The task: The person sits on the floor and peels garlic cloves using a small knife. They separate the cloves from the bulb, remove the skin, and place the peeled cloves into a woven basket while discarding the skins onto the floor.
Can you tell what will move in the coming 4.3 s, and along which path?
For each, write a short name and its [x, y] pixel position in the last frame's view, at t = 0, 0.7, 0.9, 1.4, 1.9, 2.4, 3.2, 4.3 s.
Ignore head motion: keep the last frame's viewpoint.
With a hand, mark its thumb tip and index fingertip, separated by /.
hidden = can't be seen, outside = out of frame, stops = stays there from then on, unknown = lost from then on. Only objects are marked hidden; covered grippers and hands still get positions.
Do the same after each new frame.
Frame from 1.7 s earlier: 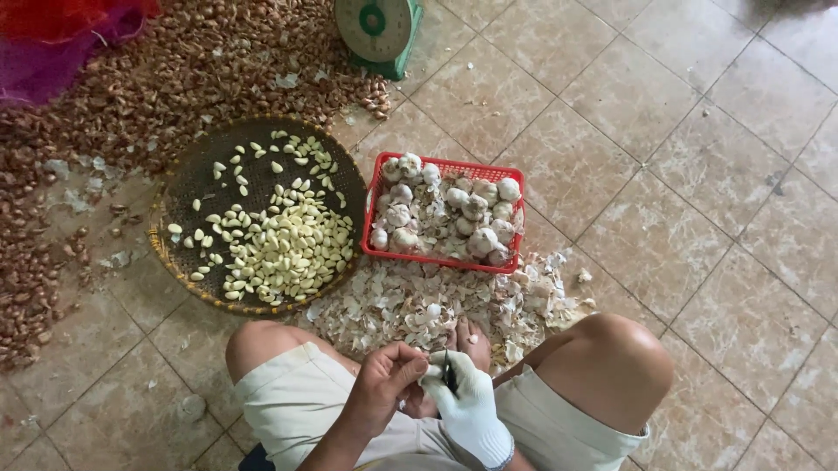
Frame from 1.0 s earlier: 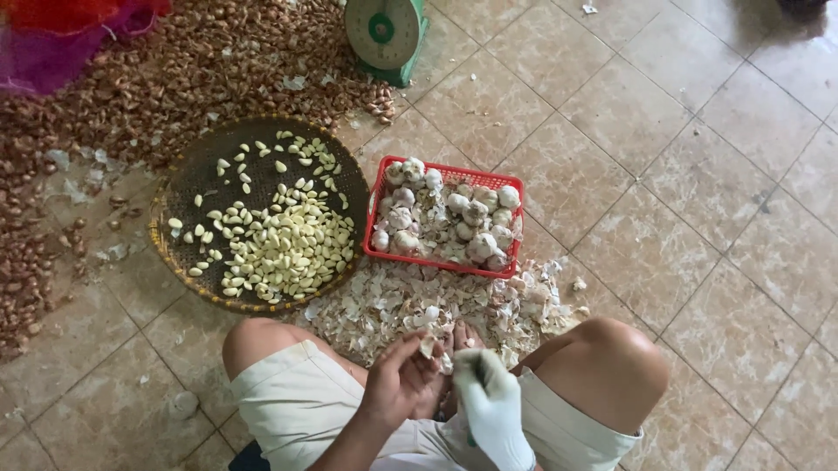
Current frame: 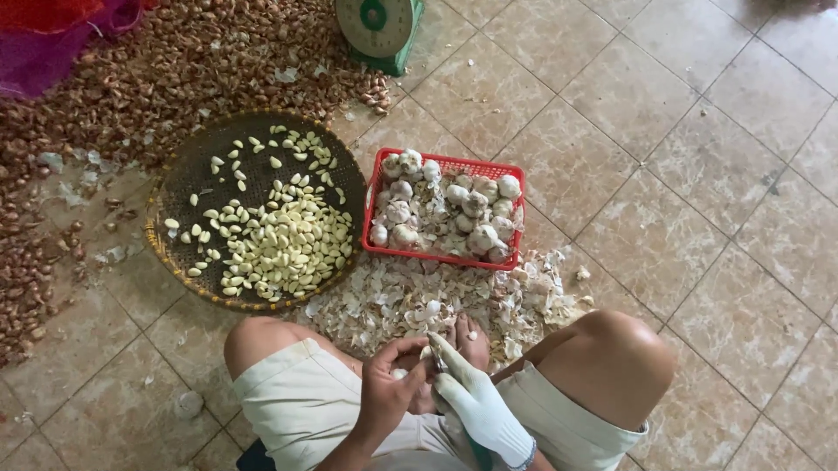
plump garlic clove: [427, 353] [423, 348] [425, 350] [432, 348] [421, 337] [417, 345] stops
left hand: [433, 360]/[430, 344] [430, 368]/[428, 360] [430, 367]/[430, 363] [431, 359]/[430, 340] [419, 347]/[421, 325] [425, 356]/[422, 334] [418, 346]/[419, 331] [423, 359]/[416, 338]
right hand: [439, 375]/[433, 335] [438, 380]/[430, 341] [441, 375]/[432, 343] [457, 352]/[444, 366] [449, 366]/[449, 321] [435, 373]/[424, 335] [436, 367]/[425, 334] [443, 378]/[435, 329]

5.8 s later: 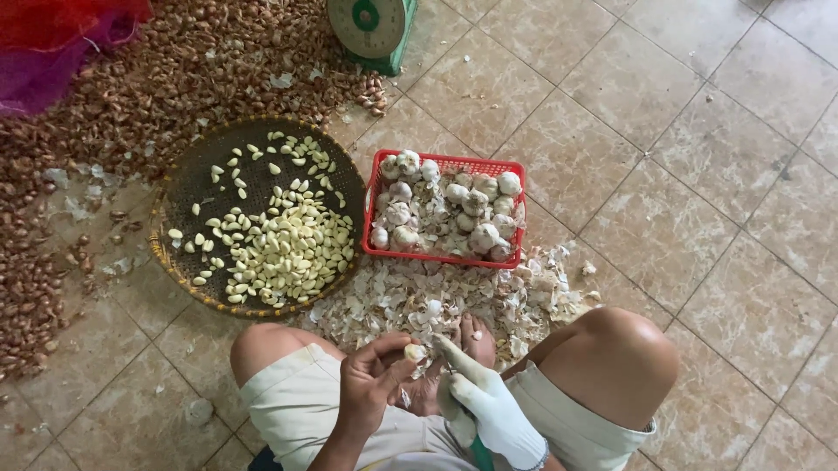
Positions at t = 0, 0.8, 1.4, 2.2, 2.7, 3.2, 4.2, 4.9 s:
small knife with green handle: [465, 415] [454, 416] [462, 421] [468, 411] [452, 424] [466, 415] [451, 427] [470, 416]
left hand: [413, 364]/[409, 343] [419, 366]/[417, 350] [411, 364]/[412, 342] [406, 369]/[408, 349] [414, 371]/[412, 351] [410, 370]/[409, 349] [425, 375]/[415, 363] [406, 370]/[404, 350]
right hand: [452, 377]/[434, 336] [433, 383]/[423, 345] [433, 394]/[430, 339] [447, 365]/[443, 330] [427, 400]/[417, 345] [451, 368]/[441, 333] [426, 394]/[418, 348] [459, 362]/[452, 327]

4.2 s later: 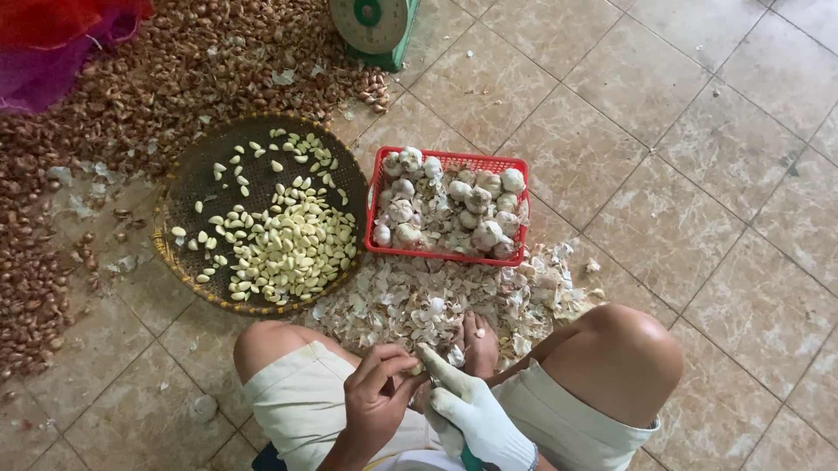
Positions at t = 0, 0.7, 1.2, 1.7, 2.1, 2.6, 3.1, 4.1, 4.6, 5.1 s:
small knife with green handle: [453, 425] [473, 415] [453, 427] [452, 424] [452, 423] [475, 416] [445, 423] [443, 424] [444, 421] [443, 415]
plump garlic clove: [414, 366] [406, 357] [408, 365] [413, 371] [415, 369] [399, 353] [404, 358] [402, 350] [410, 357] [409, 359]
left hand: [427, 374]/[417, 362] [408, 369]/[406, 349] [416, 374]/[410, 353] [416, 377]/[413, 367] [415, 374]/[415, 363] [398, 365]/[397, 347] [404, 368]/[403, 351] [392, 351]/[397, 340] [408, 360]/[403, 355] [410, 367]/[409, 361]
right hand: [428, 393]/[420, 347] [461, 361]/[454, 326] [425, 408]/[416, 350] [430, 399]/[421, 356] [430, 403]/[420, 353] [458, 365]/[452, 324] [420, 402]/[413, 346] [417, 397]/[419, 338] [421, 396]/[419, 338] [423, 386]/[416, 346]

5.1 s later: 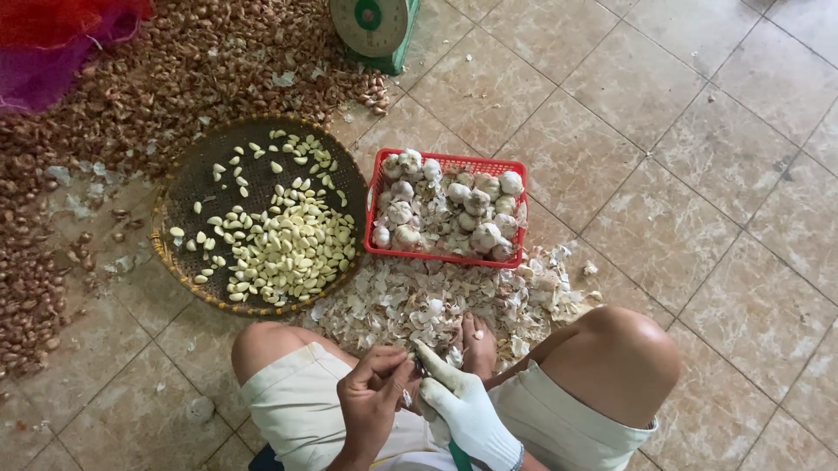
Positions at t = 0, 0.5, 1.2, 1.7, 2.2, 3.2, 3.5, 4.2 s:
small knife with green handle: [443, 415] [446, 412] [442, 410] [461, 406] [451, 414] [458, 401] [446, 416] [443, 426]
left hand: [411, 366]/[409, 360] [405, 360]/[408, 348] [410, 361]/[408, 344] [402, 351]/[401, 346] [428, 385]/[424, 369] [414, 364]/[414, 349] [399, 354]/[408, 351] [405, 370]/[397, 340]
right hand: [423, 385]/[416, 346] [433, 371]/[416, 340] [428, 368]/[417, 339] [447, 359]/[445, 321] [426, 370]/[419, 365] [449, 339]/[442, 338] [433, 379]/[417, 337] [417, 399]/[408, 344]

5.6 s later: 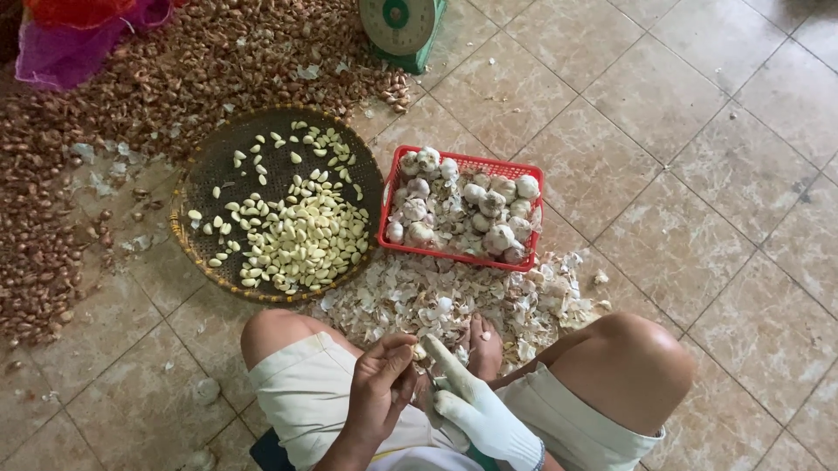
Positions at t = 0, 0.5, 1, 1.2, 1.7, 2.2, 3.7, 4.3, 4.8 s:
small knife with green handle: [458, 419] [454, 418] [457, 419] [453, 413] [470, 392] [465, 405] [467, 412] [458, 414] [465, 401]
plump garlic clove: [418, 351] [420, 355] [416, 345] [401, 333] hidden hidden hidden hidden hidden
slender garlic clove: hidden hidden hidden hidden [372, 353] [403, 343] [420, 347] [424, 353] [419, 344]
left hand: [410, 350]/[415, 342] [415, 356]/[409, 367] [411, 352]/[411, 342] [395, 329]/[399, 329] [372, 339]/[374, 327] [400, 339]/[407, 330] [422, 357]/[420, 337] [421, 366]/[425, 359] [420, 353]/[421, 340]
right hand: [433, 393]/[427, 338] [434, 385]/[427, 337] [432, 378]/[425, 339] [429, 371]/[426, 335] [457, 356]/[453, 335] [458, 365]/[448, 334] [456, 368]/[446, 331] [431, 386]/[427, 344] [459, 351]/[454, 322]

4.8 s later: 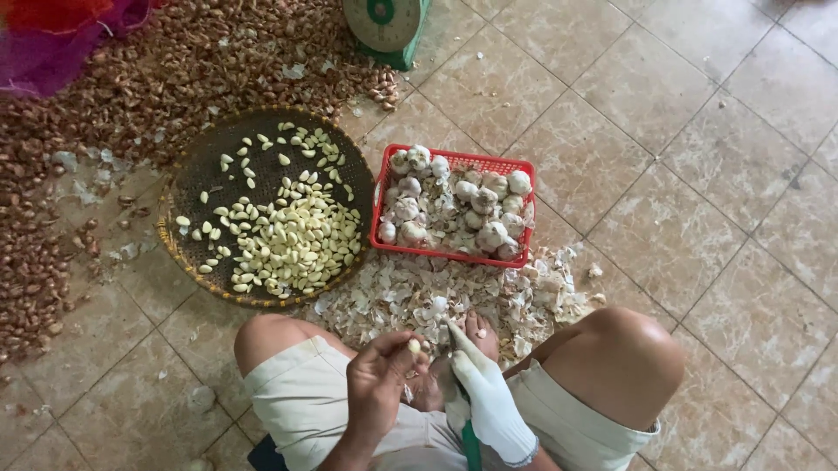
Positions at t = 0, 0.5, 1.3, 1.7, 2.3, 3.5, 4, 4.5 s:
small knife with green handle: [462, 402] [459, 419] [457, 412] [472, 404] [448, 415] [451, 412] [448, 413] [456, 410]
left hand: [415, 357]/[415, 343] [415, 364]/[418, 353] [409, 360]/[411, 355] [398, 348]/[400, 330] [405, 356]/[407, 346] [414, 364]/[407, 349] [417, 365]/[407, 345] [410, 356]/[412, 334]
right hand: [454, 352]/[449, 322] [435, 381]/[424, 338] [441, 370]/[429, 343] [460, 357]/[446, 324] [424, 390]/[417, 346] [434, 369]/[429, 333] [429, 381]/[416, 342] [443, 370]/[435, 330]

